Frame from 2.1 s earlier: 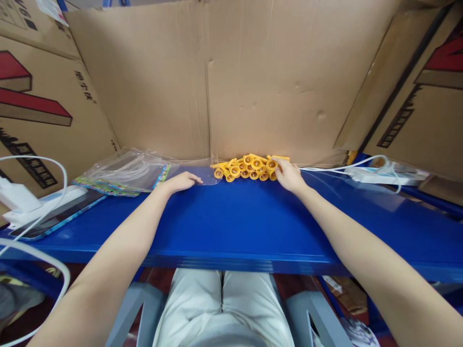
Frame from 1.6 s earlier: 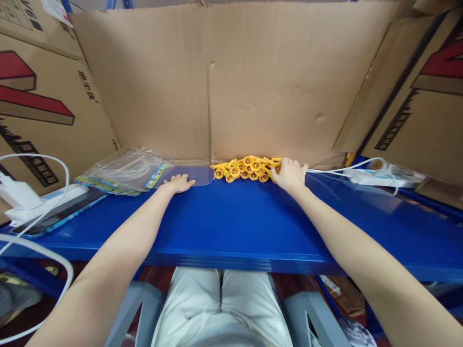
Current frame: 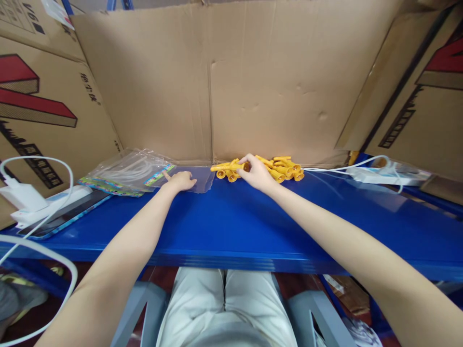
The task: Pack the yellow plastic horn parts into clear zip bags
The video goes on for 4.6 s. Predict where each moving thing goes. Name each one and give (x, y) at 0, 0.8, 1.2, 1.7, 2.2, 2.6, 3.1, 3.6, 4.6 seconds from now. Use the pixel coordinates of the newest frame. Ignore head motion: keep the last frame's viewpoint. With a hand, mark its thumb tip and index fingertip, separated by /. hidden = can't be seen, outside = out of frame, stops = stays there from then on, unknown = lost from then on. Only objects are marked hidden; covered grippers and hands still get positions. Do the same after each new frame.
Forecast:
clear zip bag: (184, 178) (180, 177) (179, 178) (196, 178) (196, 184) (199, 184) (202, 180) (220, 178) (229, 184)
yellow plastic horn part: (234, 167) (225, 186) (228, 186) (229, 181) (229, 188) (219, 190) (216, 177) (219, 179) (215, 184)
left hand: (196, 179)/(193, 180) (213, 181)/(199, 178) (207, 185)/(201, 182) (218, 178)/(219, 180) (225, 179)/(225, 181) (193, 180)/(184, 172) (183, 168)/(185, 167) (198, 168)/(203, 154) (207, 172)/(209, 164)
right hand: (238, 169)/(239, 165) (235, 192)/(231, 186) (237, 191)/(236, 190) (231, 185)/(226, 180) (231, 194)/(225, 190) (229, 194)/(226, 195) (227, 183)/(220, 177) (233, 183)/(226, 179) (224, 189)/(221, 182)

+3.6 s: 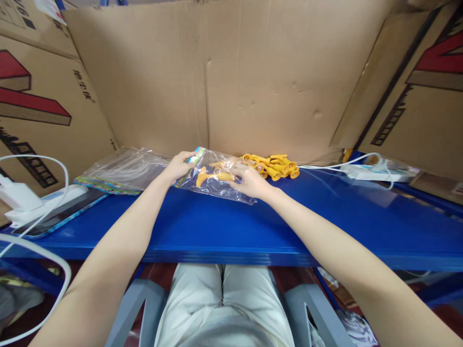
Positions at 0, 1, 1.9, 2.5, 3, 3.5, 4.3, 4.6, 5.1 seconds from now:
clear zip bag: (217, 176) (226, 182) (219, 183) (218, 184) (219, 184) (220, 184) (201, 183) stops
yellow plastic horn part: (216, 177) (212, 183) (205, 188) (204, 190) (206, 192) (202, 191) (188, 192) stops
left hand: (195, 166)/(200, 153) (204, 171)/(206, 162) (200, 176)/(199, 170) (194, 171)/(192, 160) (204, 177)/(200, 167) (202, 170)/(204, 167) (184, 182)/(186, 168) (189, 175)/(188, 167) (194, 176)/(192, 172)
right hand: (229, 181)/(223, 177) (221, 187)/(217, 181) (220, 189)/(216, 184) (218, 189)/(215, 189) (213, 196)/(211, 191) (211, 198)/(211, 194) (217, 188)/(216, 184) (236, 168)/(231, 165) (229, 171)/(227, 166)

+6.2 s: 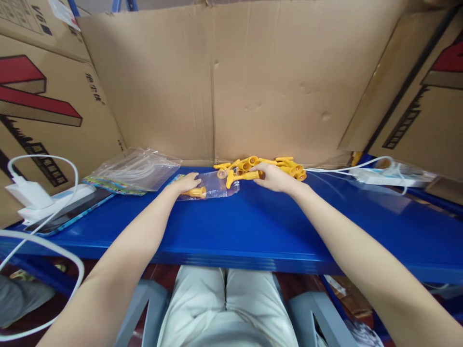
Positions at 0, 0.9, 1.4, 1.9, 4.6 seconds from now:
clear zip bag: (207, 186) (206, 186) (205, 188) (218, 190) (200, 184)
yellow plastic horn part: (245, 176) (239, 186) (231, 183) (232, 183) (201, 182)
left hand: (200, 179)/(197, 173) (200, 176)/(196, 171) (202, 176)/(198, 171) (213, 166)/(215, 164) (198, 170)/(197, 170)
right hand: (255, 178)/(247, 172) (247, 188)/(247, 186) (238, 186)/(237, 181) (238, 187)/(233, 179) (216, 166)/(210, 167)

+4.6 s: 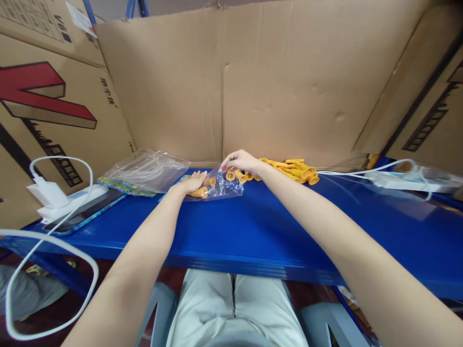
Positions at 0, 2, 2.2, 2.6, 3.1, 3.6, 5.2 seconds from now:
clear zip bag: (208, 186) hidden hidden hidden (219, 192) (221, 193) hidden
yellow plastic horn part: hidden (257, 175) (248, 180) (241, 184) (247, 187) (244, 186) (224, 189)
right hand: (226, 168)/(220, 168) (254, 165)/(249, 162) (251, 178)/(245, 176) (247, 183)/(240, 180) (257, 191)/(253, 191) (253, 191)/(249, 190) (241, 190)/(232, 186)

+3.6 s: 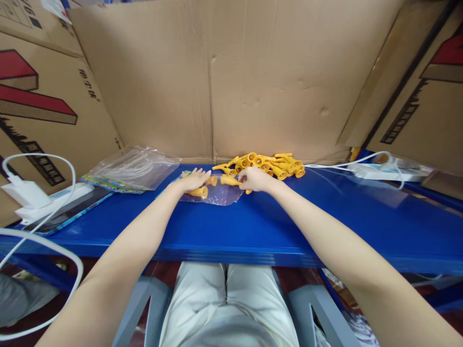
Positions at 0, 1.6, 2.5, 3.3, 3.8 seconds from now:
yellow plastic horn part: (234, 181) (214, 185) (211, 181) stops
right hand: (242, 186)/(239, 185) (231, 185)/(222, 181) (228, 187)/(216, 176) (217, 192)/(208, 192) (217, 190)/(209, 186)

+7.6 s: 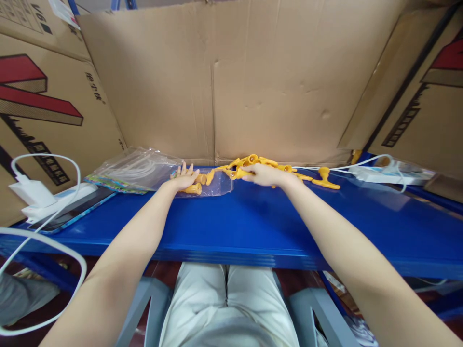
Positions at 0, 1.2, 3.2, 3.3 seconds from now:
yellow plastic horn part: (244, 173) (218, 183) (205, 179) (205, 178)
right hand: (244, 177)/(239, 176) (230, 185)/(227, 184) (220, 192)/(215, 193) (220, 192)/(216, 194)

